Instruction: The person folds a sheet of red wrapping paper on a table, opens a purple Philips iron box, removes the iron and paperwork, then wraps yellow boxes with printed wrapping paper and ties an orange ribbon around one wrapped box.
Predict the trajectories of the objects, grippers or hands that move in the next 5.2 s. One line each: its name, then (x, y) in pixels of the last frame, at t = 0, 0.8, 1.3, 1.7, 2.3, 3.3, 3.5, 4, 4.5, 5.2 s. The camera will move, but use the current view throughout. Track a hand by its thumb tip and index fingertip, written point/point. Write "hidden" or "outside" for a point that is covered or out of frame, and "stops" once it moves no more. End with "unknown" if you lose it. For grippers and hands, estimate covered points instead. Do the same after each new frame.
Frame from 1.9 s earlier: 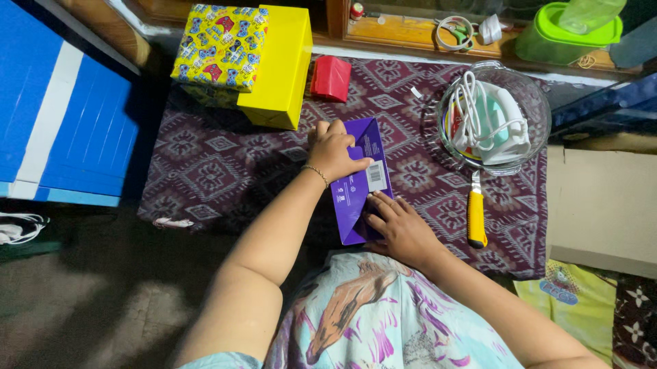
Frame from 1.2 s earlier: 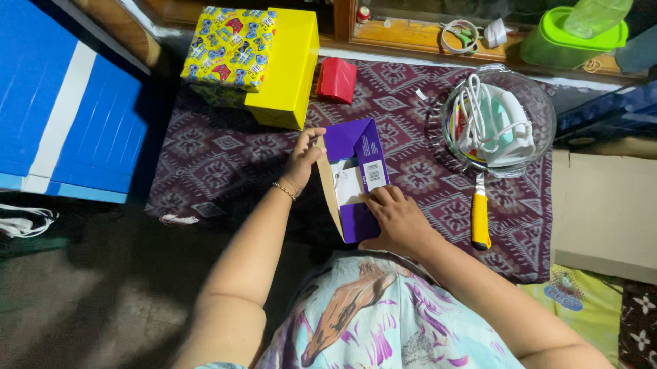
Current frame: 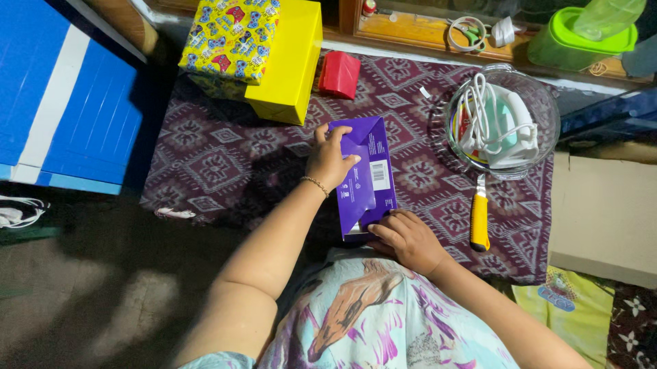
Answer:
left hand: (356, 161)/(348, 131) (375, 199)/(382, 185) (347, 195)/(339, 187) (360, 200)/(363, 173) (370, 214)/(364, 166) (340, 202)/(349, 171) (334, 195)/(347, 171) (345, 207)/(337, 198) (345, 201)/(360, 182) (333, 192)/(337, 168)
right hand: (372, 247)/(371, 227) (393, 220)/(388, 205) (377, 230)/(375, 212) (380, 233)/(369, 220) (385, 196)/(378, 181) (381, 203)/(359, 182) (382, 203)/(361, 182) (366, 211)/(362, 188) (368, 215)/(363, 192) (365, 213)/(367, 197)

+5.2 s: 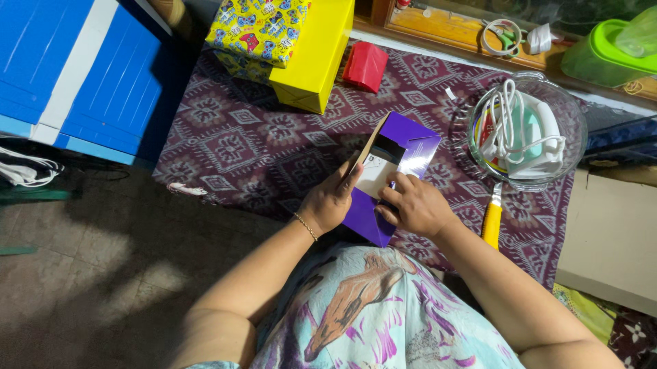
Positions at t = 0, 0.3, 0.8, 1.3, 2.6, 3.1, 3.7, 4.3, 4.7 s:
purple Philips iron box: (390, 178) (391, 178) (393, 176) (396, 183) (412, 189) (420, 185) (388, 176) (401, 140) (408, 155)
white folded instruction leaflet: (374, 175) (374, 175) (374, 175) (374, 175) (384, 220) (408, 212) (511, 178) (477, 202) (477, 202)
left hand: (350, 187)/(359, 163) (354, 188)/(368, 168) (360, 203)/(372, 180) (368, 213)/(393, 180) (366, 252)/(374, 178) (370, 250)/(390, 186) (356, 228)/(340, 164) (358, 198)/(372, 171) (366, 214)/(391, 198)
right hand: (379, 211)/(383, 196) (385, 213)/(388, 197) (394, 217)/(400, 200) (408, 220)/(412, 202) (428, 230)/(428, 221) (457, 213)/(457, 203) (536, 203)/(546, 198) (381, 189)/(377, 167) (380, 178)/(386, 171)

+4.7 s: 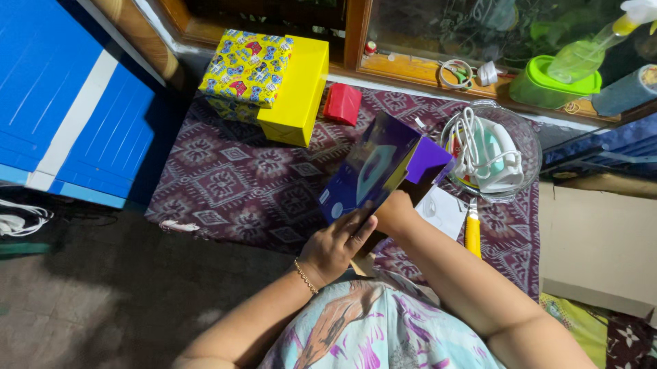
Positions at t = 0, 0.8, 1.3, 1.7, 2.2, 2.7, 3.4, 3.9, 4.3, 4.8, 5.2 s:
purple Philips iron box: (385, 176) (353, 160) (365, 160) (366, 176) (358, 172) (364, 199) (373, 193) (366, 187) (358, 200) (347, 216) (347, 224)
small blue and white card: hidden (425, 199) hidden hidden hidden (441, 209) stops
left hand: (353, 234)/(374, 215) (312, 200)/(291, 160) (286, 177)/(287, 154) (288, 190)/(297, 178) (283, 191)/(294, 177) (307, 246)/(307, 221) (348, 197)/(336, 176) (341, 199)/(325, 170) (324, 217)/(307, 187) (316, 235)/(297, 199) (316, 252)/(292, 215)
right hand: (364, 202)/(369, 196) (435, 216)/(441, 192) (448, 215)/(403, 194) (396, 254)/(377, 207) (384, 231)/(391, 205) (392, 251)/(401, 233) (393, 246)/(395, 236) (392, 207)/(377, 209) (384, 215)/(404, 181) (398, 176)/(364, 192) (410, 161)/(398, 178)

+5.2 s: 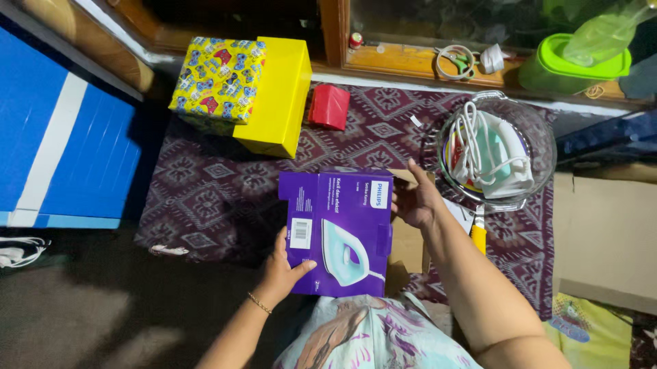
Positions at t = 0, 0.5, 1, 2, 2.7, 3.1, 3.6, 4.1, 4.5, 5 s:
purple Philips iron box: (344, 232) (358, 226) (373, 210) (366, 215) (366, 215) (365, 215) (360, 211) (360, 209) (355, 206) (347, 209)
white folded instruction leaflet: (460, 217) (460, 217) (460, 217) (460, 217) (460, 217) (460, 217) (460, 217) (446, 220) (451, 214) (442, 217)
left hand: (314, 263)/(287, 225) (315, 235)/(325, 226) (314, 191)/(317, 165) (358, 220)/(357, 188) (358, 228)/(354, 191) (356, 223)/(349, 189) (329, 280)/(333, 248) (332, 281)/(330, 243) (334, 288)/(345, 239) (339, 271)/(344, 236)
right hand: (410, 160)/(397, 178) (398, 165)/(395, 163) (415, 175)/(420, 147) (381, 183)/(404, 144) (356, 266)/(363, 231) (368, 256)/(385, 222) (366, 249)/(381, 216) (447, 210)/(458, 206) (449, 224)/(463, 213) (443, 230)/(450, 201)

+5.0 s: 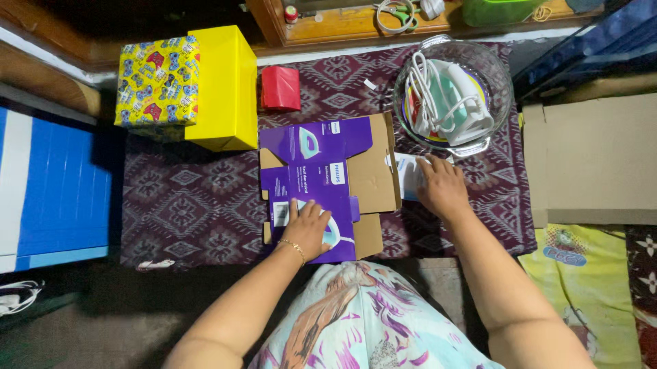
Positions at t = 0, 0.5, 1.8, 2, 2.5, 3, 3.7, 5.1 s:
purple Philips iron box: (323, 188) (322, 184) (319, 184) (321, 184) (325, 191) (331, 190) (327, 189) (338, 167)
white folded instruction leaflet: (411, 173) (413, 189) (348, 178) (345, 171) hidden hidden hidden hidden
left hand: (328, 249)/(327, 215) (346, 222)/(351, 215) (319, 240)/(331, 224) (324, 239)/(336, 221) (323, 230)/(303, 192) (326, 229)/(314, 192) (315, 224)/(304, 199) (315, 214)/(309, 174)
right hand: (421, 188)/(422, 157) (417, 180)/(413, 163) (344, 199)/(346, 184) (338, 192)/(330, 186) (345, 194)/(344, 178) (322, 236)/(313, 205) (316, 209)/(318, 173) (373, 217)/(373, 207)

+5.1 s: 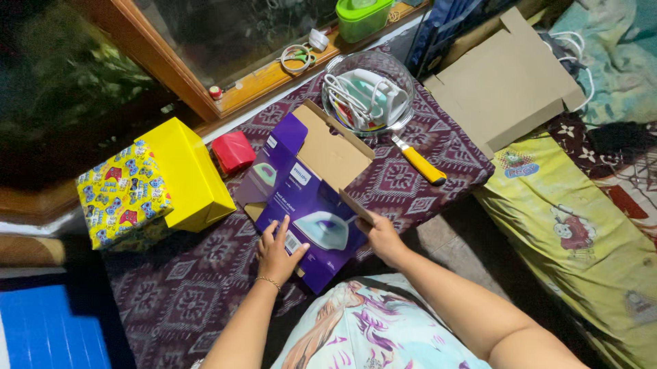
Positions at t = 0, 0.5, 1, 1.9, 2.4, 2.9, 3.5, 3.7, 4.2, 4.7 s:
purple Philips iron box: (306, 197) (348, 202) (389, 225) (500, 176) (528, 85) (488, 122) (486, 129) (488, 132) stops
left hand: (307, 248)/(285, 216) (269, 194)/(268, 179) (317, 227)/(311, 201) (433, 168)/(419, 133) (475, 127)/(450, 114) (466, 152)/(441, 150) (463, 161)/(420, 158) stops
right hand: (357, 221)/(352, 214) (431, 180)/(419, 166) (455, 158)/(441, 170) (591, 207)/(581, 186) (606, 81)/(619, 57) (539, 113)/(549, 96) (538, 139)/(540, 124) (539, 186)/(530, 180) (541, 179)/(542, 168) (555, 177)/(564, 162)

